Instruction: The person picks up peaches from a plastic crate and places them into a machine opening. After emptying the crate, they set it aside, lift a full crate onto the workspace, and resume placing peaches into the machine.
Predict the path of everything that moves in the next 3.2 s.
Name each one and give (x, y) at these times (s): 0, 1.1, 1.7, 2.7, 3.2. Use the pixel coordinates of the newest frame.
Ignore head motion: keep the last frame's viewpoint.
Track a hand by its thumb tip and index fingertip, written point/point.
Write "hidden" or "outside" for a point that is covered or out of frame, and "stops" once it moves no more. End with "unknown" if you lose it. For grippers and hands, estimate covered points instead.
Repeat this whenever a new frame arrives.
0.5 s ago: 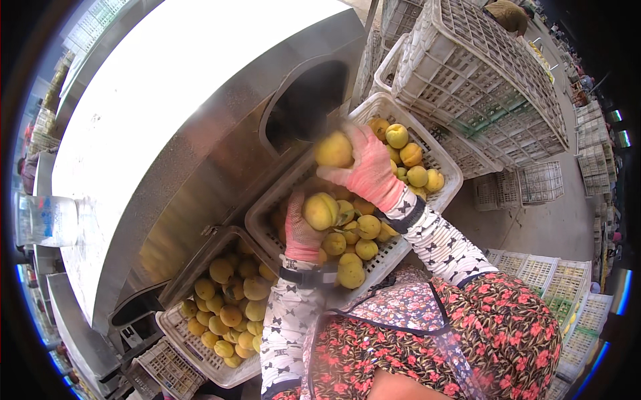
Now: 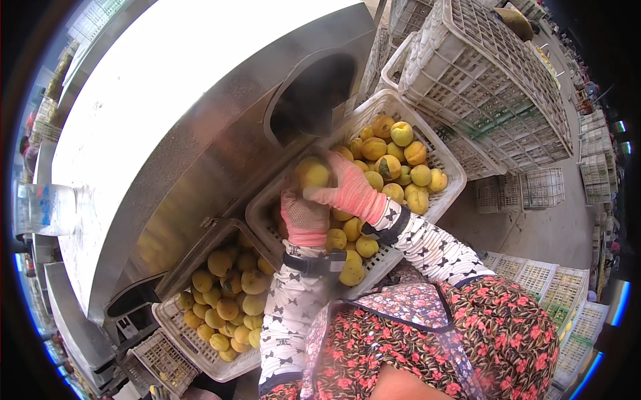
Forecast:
yellow peach: hidden (348, 171) (318, 116) hidden hidden
yellow-orange peach: hidden (329, 206) (299, 198) hidden hidden
yellow peach: hidden hidden hidden (373, 182) (352, 185)
pale yellow peach: (351, 271) (351, 271) (351, 271) (355, 267) (335, 214)
left hand: (314, 181)/(304, 162) (310, 197)/(330, 187) (279, 201)/(285, 184) (361, 275)/(358, 255) (313, 205)/(334, 198)
right hand: (307, 194)/(317, 141) (353, 191)/(342, 143) (308, 122)/(312, 97) (365, 175)/(369, 148) (369, 184)/(346, 159)

